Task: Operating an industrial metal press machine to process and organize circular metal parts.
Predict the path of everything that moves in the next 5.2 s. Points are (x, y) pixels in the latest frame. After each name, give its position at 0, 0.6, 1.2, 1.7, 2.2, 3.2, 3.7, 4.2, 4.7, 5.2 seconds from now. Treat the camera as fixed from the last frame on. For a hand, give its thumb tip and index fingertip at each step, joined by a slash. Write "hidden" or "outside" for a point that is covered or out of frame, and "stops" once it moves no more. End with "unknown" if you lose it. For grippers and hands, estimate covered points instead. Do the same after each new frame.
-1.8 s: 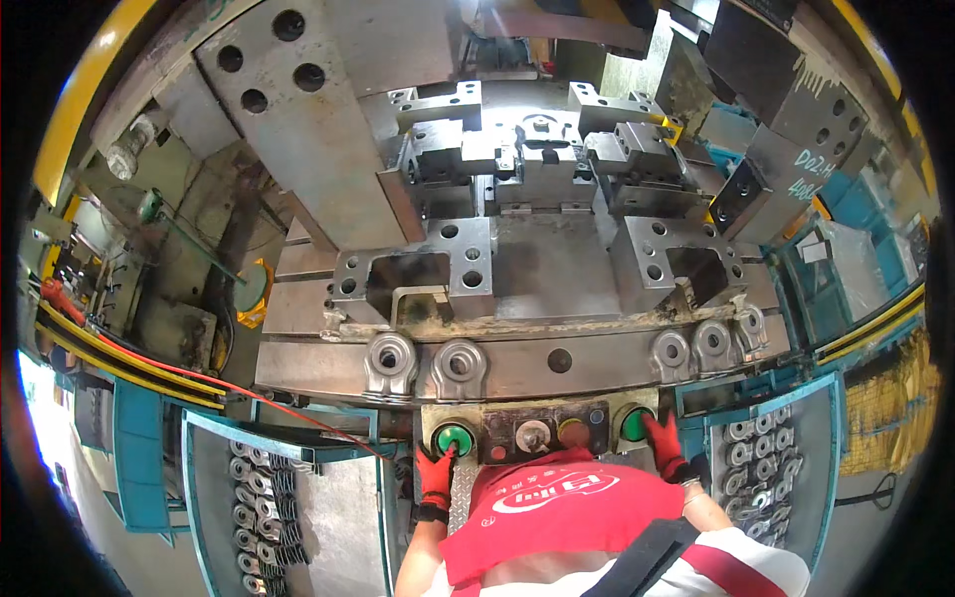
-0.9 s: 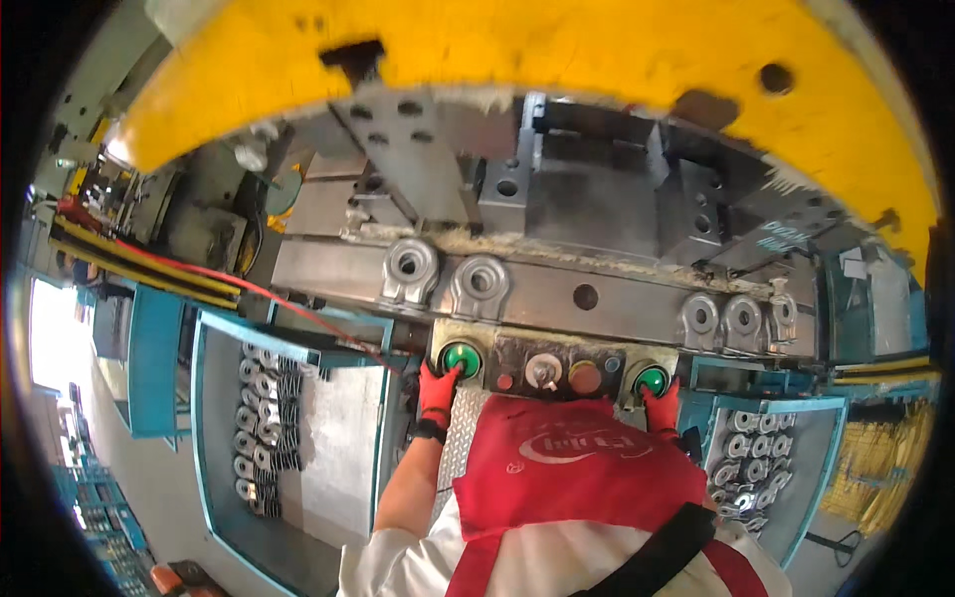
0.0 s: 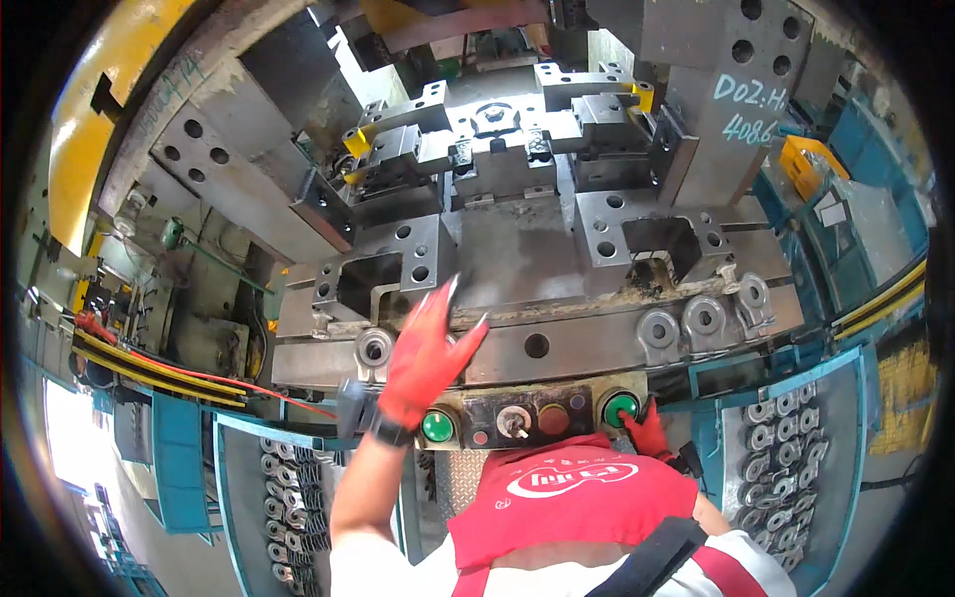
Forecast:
round stamped metal part: (495, 116) (484, 118) (467, 239) (434, 351) stops
round stamped metal part: (704, 319) (704, 319) (704, 319) (708, 314) (667, 339) (501, 129) (488, 119) stops
left hand: (483, 330)/(453, 281) (507, 128)/(476, 120) (487, 290)/(419, 229) (457, 372)/(401, 348) (444, 376)/(397, 363) (371, 454)/(340, 450) (388, 448)/(358, 445) (440, 439)/(418, 432) (454, 433)/(424, 427) (462, 416)/(429, 414)
right hand: (619, 415)/(651, 396) (667, 469)/(677, 472) (700, 334)/(730, 317) (698, 335)/(738, 303) (666, 383)/(696, 320) (483, 138)/(506, 120) (468, 127)/(490, 120) (553, 339)/(566, 291) (627, 411)/(660, 387) (583, 365)/(604, 338)

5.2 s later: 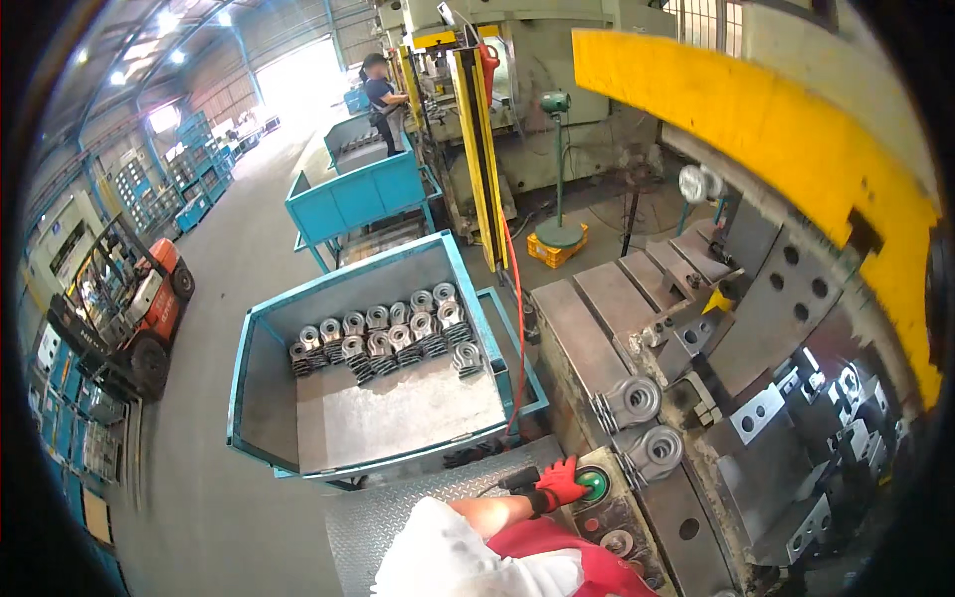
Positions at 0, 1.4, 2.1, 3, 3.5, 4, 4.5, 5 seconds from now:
round stamped metal part: (849, 384) (849, 384) (848, 356) (659, 445) stops
round stamped metal part: outside outside outside outside outside (851, 403) (837, 392) (844, 380)
left hand: (589, 489)/(574, 457) (836, 427)/(841, 377) (846, 375)/(840, 321) (644, 474)/(643, 409) (657, 469)/(655, 414) (587, 431)/(577, 386) (540, 435)/(529, 403) (539, 445)/(526, 414)
right hand: (666, 563)/(691, 566) outside outside outside outside (834, 411)/(878, 406) (828, 381)/(842, 386) (828, 375)/(839, 387)

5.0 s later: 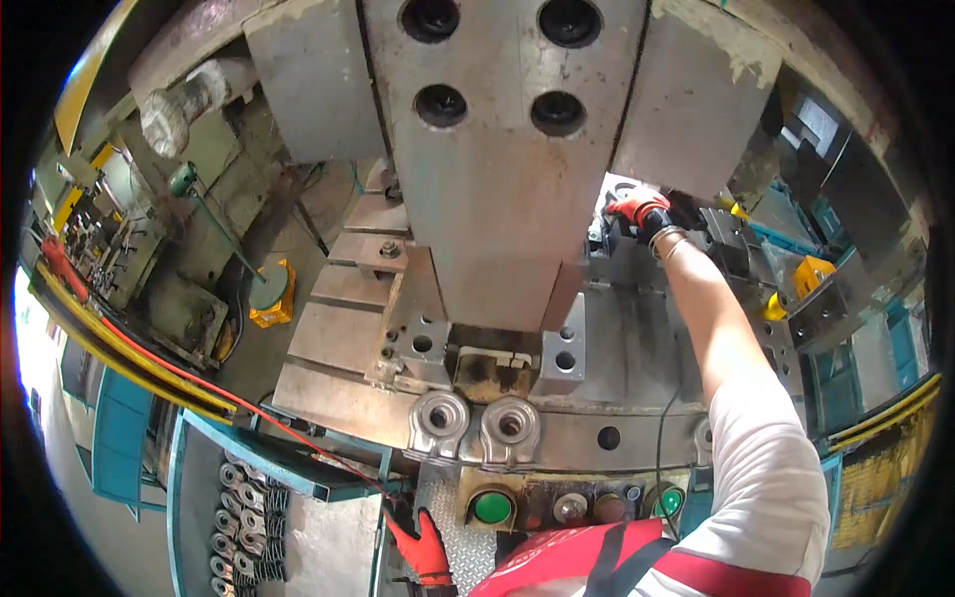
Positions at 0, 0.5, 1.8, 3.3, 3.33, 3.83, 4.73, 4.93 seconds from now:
round stamped metal part: (624, 197) (631, 198) (631, 198) (631, 198) (631, 198) (622, 172) (480, 450) (509, 419)
round stamped metal part: hidden hidden hidden (727, 435) (727, 435) (727, 435) (740, 424) (751, 435)
left hand: (423, 515)/(384, 504) (437, 518)/(415, 508) (498, 486)/(454, 484) (648, 227)/(607, 182) (645, 225)/(602, 182) (633, 195)/(589, 154) (503, 474)/(435, 438) (525, 446)/(466, 405)
right hand: (603, 208)/(622, 204) (623, 381)/(654, 326) (589, 453)/(597, 431) (670, 534)/(672, 533) (670, 537)/(672, 536) (695, 534)/(700, 528) (726, 439)/(760, 411) (736, 451)/(765, 429)

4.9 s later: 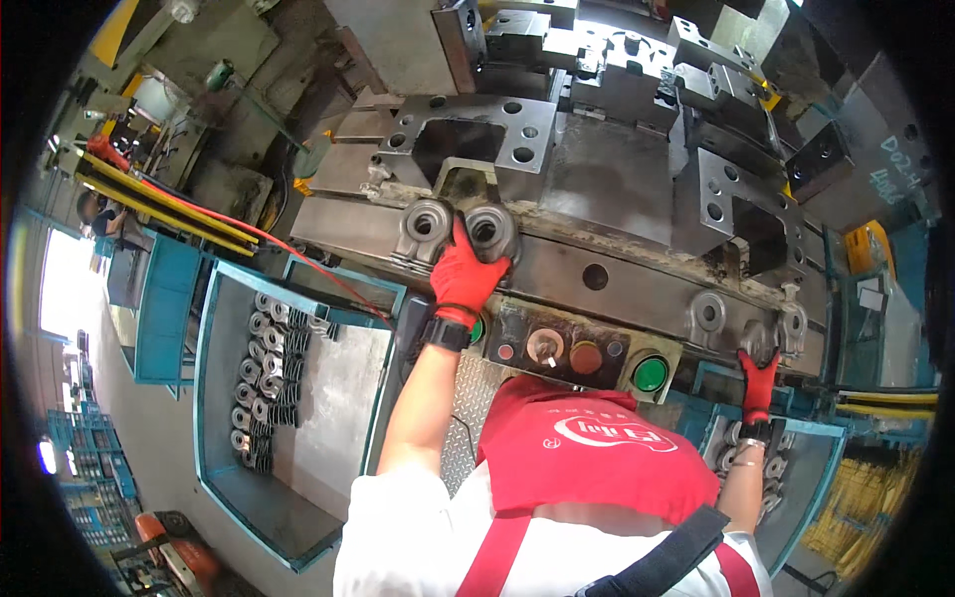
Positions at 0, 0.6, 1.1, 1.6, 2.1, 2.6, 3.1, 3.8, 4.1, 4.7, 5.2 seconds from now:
round stamped metal part: (760, 342) (674, 179) (632, 48) (632, 71) hidden hidden hidden (631, 44) stops
left hand: (503, 265)/(448, 215) (439, 268)/(392, 241) (370, 334)/(339, 322) (386, 329)/(356, 316) (390, 361)/(366, 352) (403, 347)/(392, 342) (403, 361)/(394, 356) (417, 347)/(409, 340) (414, 344)/(409, 338) (469, 340)/(429, 323) (466, 339)/(426, 319)
right hand: (740, 354)/(776, 344) (663, 224)/(724, 159) (612, 53)/(662, 26) (616, 63)/(645, 60) (632, 54)/(647, 56) (613, 52)/(636, 46) (625, 52)/(655, 46) (602, 46)/(637, 51) (568, 53)/(612, 45) (648, 374)/(686, 367) (638, 379)/(681, 370)

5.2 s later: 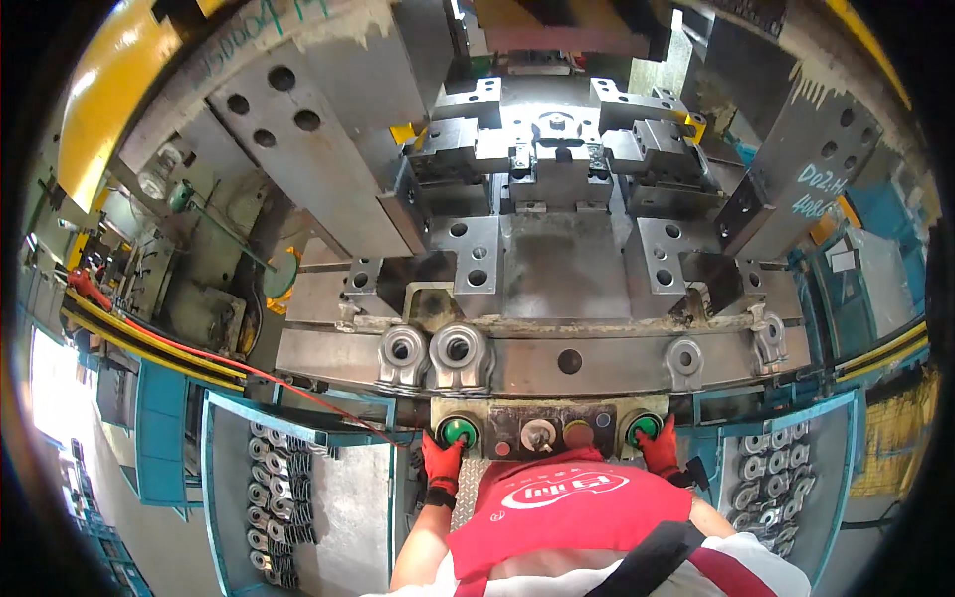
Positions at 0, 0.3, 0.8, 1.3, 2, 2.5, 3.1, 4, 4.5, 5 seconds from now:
round stamped metal part: (557, 124) (557, 124) (557, 124) (557, 124) (546, 124) (605, 206) (398, 364) (397, 349) stops
round stamped metal part: (683, 358) (683, 358) (683, 358) (683, 358) (683, 358) (683, 358) (683, 356) (581, 198) (565, 137) (561, 138)
left hand: (463, 440)/(422, 429) (461, 440)/(422, 429) (465, 435)/(427, 423) (471, 379)/(437, 339) (573, 139)/(526, 116) (619, 256)/(560, 190) (426, 390)/(363, 365) (397, 388)/(343, 374) (375, 463)/(341, 457) (400, 453)/(365, 443)
right hand: (635, 434)/(674, 413) (635, 434)/(673, 413) (641, 430)/(674, 408) (639, 430)/(665, 412) (675, 489)/(678, 489) (710, 396)/(722, 383) (670, 374)/(707, 335) (578, 241)/(616, 163) (551, 137)/(574, 124) (546, 139)/(572, 136)

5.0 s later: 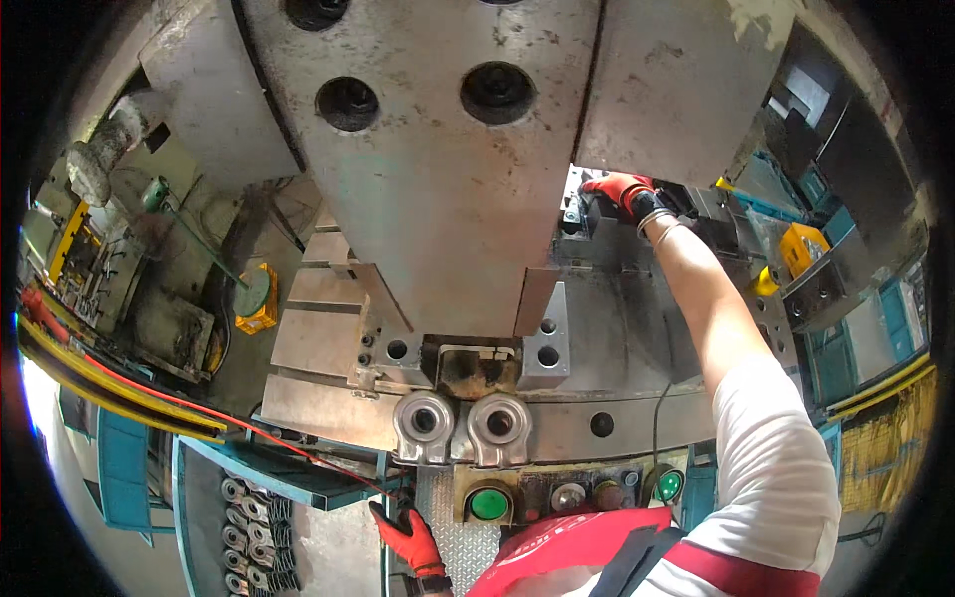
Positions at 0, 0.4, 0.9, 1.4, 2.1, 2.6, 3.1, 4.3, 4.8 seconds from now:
round stamped metal part: (597, 187) (601, 172) (601, 172) (601, 172) (601, 172) (601, 172) (601, 172) (554, 461) (421, 415)
left hand: (412, 517)/(371, 508) (417, 520)/(379, 514) (462, 504)/(434, 494) (462, 499)/(426, 488) (460, 497)/(426, 485) (454, 521)/(415, 504) (641, 235)/(597, 190) (570, 490)/(496, 454) (439, 431)/(380, 400)
right hand: (582, 186)/(605, 184) (573, 178)/(611, 161) (665, 447)/(691, 421) (641, 488)/(680, 466) (642, 485)/(679, 464) (643, 485)/(676, 465) (656, 486)/(667, 475) (762, 390)/(784, 362) (782, 421)/(790, 408)

